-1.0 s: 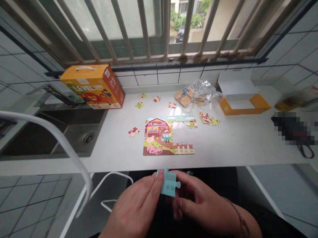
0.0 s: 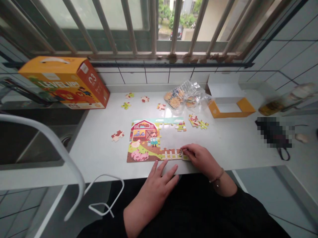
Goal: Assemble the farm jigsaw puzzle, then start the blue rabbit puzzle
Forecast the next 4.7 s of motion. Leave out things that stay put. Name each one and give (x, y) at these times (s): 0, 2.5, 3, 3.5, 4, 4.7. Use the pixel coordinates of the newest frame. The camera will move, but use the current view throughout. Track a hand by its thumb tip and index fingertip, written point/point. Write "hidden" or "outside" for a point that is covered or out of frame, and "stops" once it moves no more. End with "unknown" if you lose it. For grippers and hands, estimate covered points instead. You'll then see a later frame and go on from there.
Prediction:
partly assembled farm puzzle: (157, 139) (157, 139) (157, 139) (158, 139) (156, 132) (154, 129)
green fence corner piece with teal back: (185, 154) (172, 131) stops
pink cow-face puzzle piece: (193, 119) (192, 121) (190, 121) (188, 121) (177, 127) (161, 131)
brown and cream cow edge piece: (196, 123) (196, 123) (194, 123) (193, 123) (181, 128) (166, 133)
left hand: (167, 183)/(177, 177) (143, 148)/(148, 137) (156, 151)/(156, 133) (152, 150)/(152, 130) (151, 141)/(151, 124) (148, 133)/(151, 125)
right hand: (185, 151)/(181, 152) (191, 123)/(193, 117) (188, 124)/(191, 118) (187, 124)/(190, 120) (177, 130)/(179, 125) (163, 135)/(163, 130)

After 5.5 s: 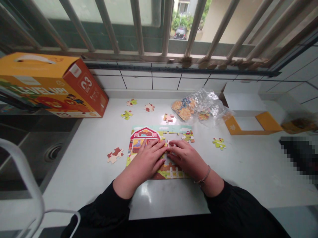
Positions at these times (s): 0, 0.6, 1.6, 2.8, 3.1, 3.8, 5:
brown and cream cow edge piece: (181, 152) (184, 151) (185, 150) (191, 148) (191, 148) (191, 147) (191, 144)
right hand: (169, 154)/(165, 151) (184, 160)/(185, 149) (186, 156)/(188, 153) (191, 149)/(191, 143) (192, 149)/(191, 144) (196, 148)/(201, 154) (195, 144)/(197, 149)

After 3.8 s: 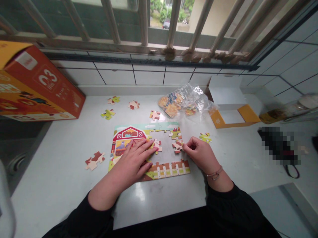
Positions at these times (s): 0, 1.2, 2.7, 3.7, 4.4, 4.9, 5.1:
green grass puzzle piece: (205, 138) (205, 138) (205, 138) (204, 138) (167, 147) (165, 152) (164, 152)
right hand: (183, 145)/(188, 151) (182, 142)/(184, 146) (174, 148)/(175, 139) (202, 141)/(207, 134) (174, 151)/(165, 142) (175, 152)/(162, 144) (170, 150)/(167, 141)

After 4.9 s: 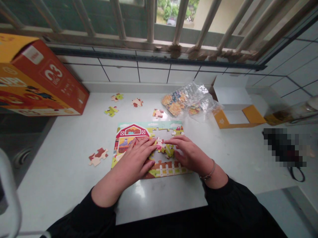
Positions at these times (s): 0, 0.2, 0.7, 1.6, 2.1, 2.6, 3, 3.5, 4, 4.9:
green grass puzzle piece: (168, 151) (167, 151) (166, 152) (169, 142) (171, 140) (170, 139) (170, 140) (170, 140) (170, 142) (164, 135)
left hand: (151, 160)/(158, 147) (150, 160)/(158, 148) (150, 160)/(158, 147) (150, 160)/(158, 148) (150, 160)/(158, 147) (150, 160)/(158, 147) (152, 159)/(158, 148) (154, 147)/(156, 138) (155, 149)/(156, 142) (156, 148)/(153, 138)
right hand: (178, 150)/(165, 142) (172, 149)/(170, 140) (168, 159)/(166, 146) (173, 147)/(166, 137) (174, 145)/(180, 119) (175, 146)/(179, 122) (175, 146)/(175, 125) (174, 147)/(172, 127) (174, 148)/(171, 130) (167, 141)/(165, 136)

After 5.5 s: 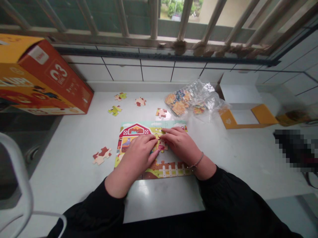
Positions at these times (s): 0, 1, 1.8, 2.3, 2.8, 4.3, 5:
brown-spotted cow body piece: (102, 155) hidden (167, 142) (165, 147) (165, 156) (172, 144) (171, 144)
right hand: (165, 139)/(160, 138) (177, 132)/(172, 127) (170, 146)/(169, 132) (168, 156)/(162, 139) (167, 158)/(161, 151) (179, 147)/(178, 140) (177, 148)/(176, 144)

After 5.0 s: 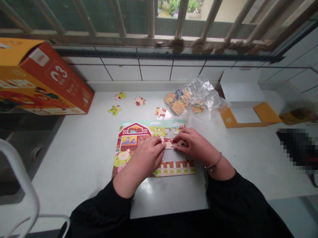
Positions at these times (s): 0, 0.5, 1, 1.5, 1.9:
left hand: (162, 151)/(166, 149) (162, 152)/(166, 148) (155, 144)/(158, 143) (118, 114)/(109, 112) (117, 111)/(112, 109)
right hand: (176, 148)/(174, 143) (180, 138)/(179, 137) (176, 142)/(178, 142) (176, 142)/(178, 142) (179, 138)/(179, 139)

